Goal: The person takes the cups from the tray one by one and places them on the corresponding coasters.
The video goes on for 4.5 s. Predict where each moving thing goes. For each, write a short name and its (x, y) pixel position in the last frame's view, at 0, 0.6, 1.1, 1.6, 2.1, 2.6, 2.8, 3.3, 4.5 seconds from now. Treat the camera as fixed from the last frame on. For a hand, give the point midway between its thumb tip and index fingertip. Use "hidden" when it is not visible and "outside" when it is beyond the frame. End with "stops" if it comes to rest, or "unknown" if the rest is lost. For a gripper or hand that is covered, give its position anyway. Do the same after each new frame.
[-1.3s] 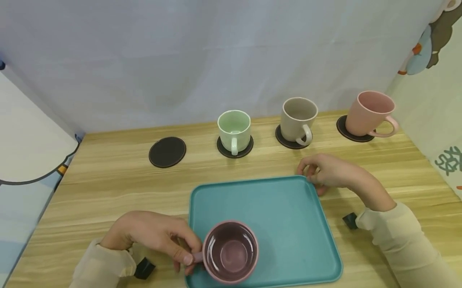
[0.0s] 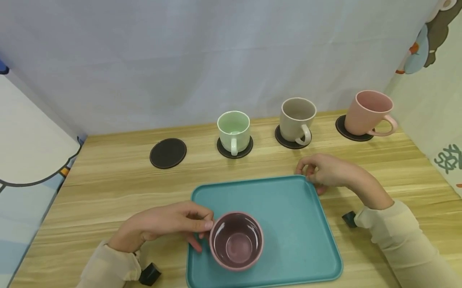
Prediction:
dark purple mug: (237, 241) (239, 241) (246, 247) (247, 226) (230, 191) (202, 168) (193, 160) (175, 145) (157, 139)
left hand: (205, 226) (207, 224) (212, 226) (213, 215) (197, 192) (182, 171) (172, 165) (152, 158) (145, 150)

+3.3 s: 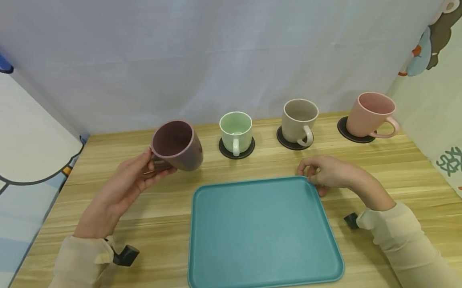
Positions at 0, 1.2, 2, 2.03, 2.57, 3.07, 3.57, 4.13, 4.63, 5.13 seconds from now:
dark purple mug: (178, 146) (159, 139) stops
left hand: (155, 158) (148, 150) (154, 150) (155, 151) (155, 153) (156, 154) stops

